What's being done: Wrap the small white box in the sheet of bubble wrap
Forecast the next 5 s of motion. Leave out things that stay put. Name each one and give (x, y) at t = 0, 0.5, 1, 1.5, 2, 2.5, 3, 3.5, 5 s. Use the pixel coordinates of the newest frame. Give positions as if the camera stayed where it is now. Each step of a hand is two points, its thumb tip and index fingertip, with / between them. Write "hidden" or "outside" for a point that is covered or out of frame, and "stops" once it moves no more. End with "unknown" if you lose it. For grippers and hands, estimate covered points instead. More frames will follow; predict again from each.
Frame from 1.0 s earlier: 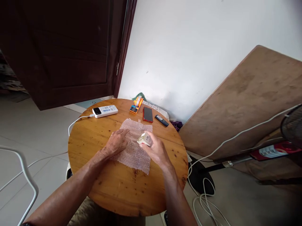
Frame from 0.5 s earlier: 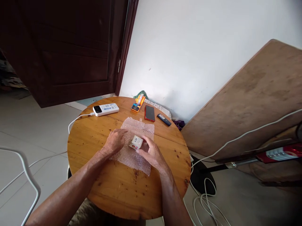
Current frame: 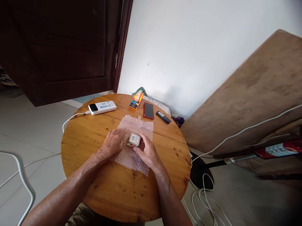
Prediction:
sheet of bubble wrap: (134, 145) (134, 145) (133, 141) (138, 133) (136, 131) (138, 135) (138, 136) (137, 136) (134, 133)
left hand: (121, 140)/(127, 133) (120, 139)/(127, 131) (120, 136)/(126, 131) (132, 151)/(131, 143) (131, 142)/(130, 143) (131, 142)/(133, 140) (132, 141)/(131, 143) (131, 141)/(129, 142) (119, 136)/(113, 137)
right hand: (136, 147)/(136, 134) (138, 146)/(137, 134) (135, 165)/(133, 166) (143, 147)/(139, 149) (141, 146)/(141, 150) (140, 143)/(140, 145) (140, 143)/(142, 145) (142, 141)/(143, 142) (134, 146)/(129, 141)

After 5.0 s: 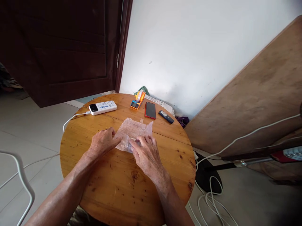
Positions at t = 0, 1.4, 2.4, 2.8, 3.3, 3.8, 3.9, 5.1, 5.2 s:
sheet of bubble wrap: (134, 134) (138, 133) (143, 139) (142, 138) (141, 136) (137, 134) (136, 134) (140, 135) (139, 135)
left hand: (119, 137)/(113, 138) (131, 150)/(136, 148) (132, 149)/(138, 149) (133, 149)/(137, 149) (134, 151)/(140, 147) (135, 147)/(137, 151) (136, 148)/(138, 151) (136, 147)/(137, 147) (136, 147)/(137, 148)
right hand: (134, 147)/(128, 142) (138, 148)/(136, 136) (151, 148)/(153, 153) (148, 146)/(151, 151) (143, 141)/(148, 134) (141, 140)/(146, 130) (141, 141)/(145, 131) (145, 133)/(139, 133) (147, 132)/(141, 132)

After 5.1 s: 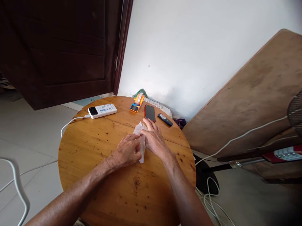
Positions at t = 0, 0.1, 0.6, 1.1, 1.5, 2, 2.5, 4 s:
sheet of bubble wrap: (141, 139) (140, 139) (141, 138) (140, 137) (141, 136) (142, 138) (141, 150) (140, 151)
left hand: (137, 151)/(139, 152) (137, 151)/(138, 152) (136, 154)/(145, 149) (137, 154)/(146, 151) (137, 153)/(146, 150) (136, 149)/(139, 144) (138, 152)/(139, 136) (142, 152)/(141, 147)
right hand: (146, 137)/(140, 137) (147, 135)/(142, 136) (142, 135)/(142, 125) (141, 131)/(141, 128) (142, 129)/(142, 130) (142, 132)/(142, 131) (144, 155)/(138, 152) (142, 150)/(139, 142)

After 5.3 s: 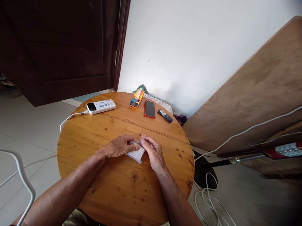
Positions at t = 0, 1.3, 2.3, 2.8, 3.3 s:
sheet of bubble wrap: (136, 151) (132, 150) (133, 147) (133, 148) (134, 144)
left hand: (138, 148)/(140, 147) (133, 141)/(133, 142) (127, 125)/(127, 125) (135, 140)/(134, 134) (131, 138)/(133, 128)
right hand: (141, 140)/(139, 143) (139, 145)/(134, 144) (149, 143)/(150, 133) (136, 152)/(137, 135) (136, 149)/(138, 134)

